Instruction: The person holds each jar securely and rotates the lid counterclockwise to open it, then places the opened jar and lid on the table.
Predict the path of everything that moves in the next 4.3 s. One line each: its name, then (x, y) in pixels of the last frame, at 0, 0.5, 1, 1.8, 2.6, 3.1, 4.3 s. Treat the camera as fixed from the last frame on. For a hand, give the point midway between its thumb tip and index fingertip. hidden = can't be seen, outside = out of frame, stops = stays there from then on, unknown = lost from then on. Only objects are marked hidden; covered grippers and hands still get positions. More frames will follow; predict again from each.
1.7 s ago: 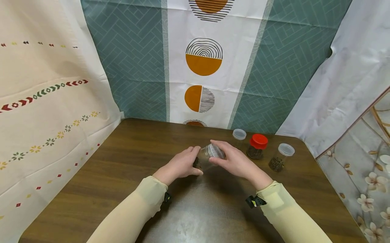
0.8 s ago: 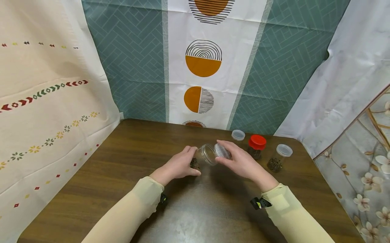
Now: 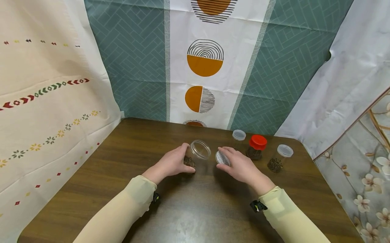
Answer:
wide clear jar with dark contents: (196, 155) (192, 156) (189, 156) (187, 156) (186, 155) (183, 150) (173, 135)
white patterned lid: (222, 159) (215, 164) (213, 166) (212, 166) (213, 164) (209, 159) (196, 144)
left hand: (190, 160) (187, 161) (184, 159) (182, 159) (183, 155) (179, 150) (168, 135)
right hand: (216, 157) (211, 163) (208, 165) (208, 167) (210, 176) (205, 170) (190, 153)

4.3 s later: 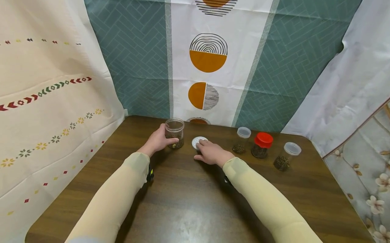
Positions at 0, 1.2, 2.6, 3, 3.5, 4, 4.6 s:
wide clear jar with dark contents: (175, 134) (170, 124) (164, 127) stops
white patterned lid: (199, 142) (192, 136) stops
left hand: (171, 134) (165, 125) (170, 123) (180, 127) (189, 136) (197, 141) (206, 146)
right hand: (193, 151) (184, 146) (194, 143) (202, 145) (215, 148) (227, 147) (236, 143)

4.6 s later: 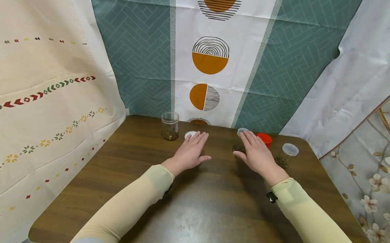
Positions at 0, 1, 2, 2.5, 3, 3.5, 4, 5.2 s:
narrow clear jar with dark contents: (238, 144) (238, 143) (224, 149) (216, 151) (213, 154) (211, 155) (211, 154) (206, 153)
small translucent lid: (242, 131) (241, 132) (226, 137) (218, 140) (213, 142) (211, 144) stops
right hand: (237, 143) (238, 142) (224, 148) (217, 152) (213, 154) (211, 157) stops

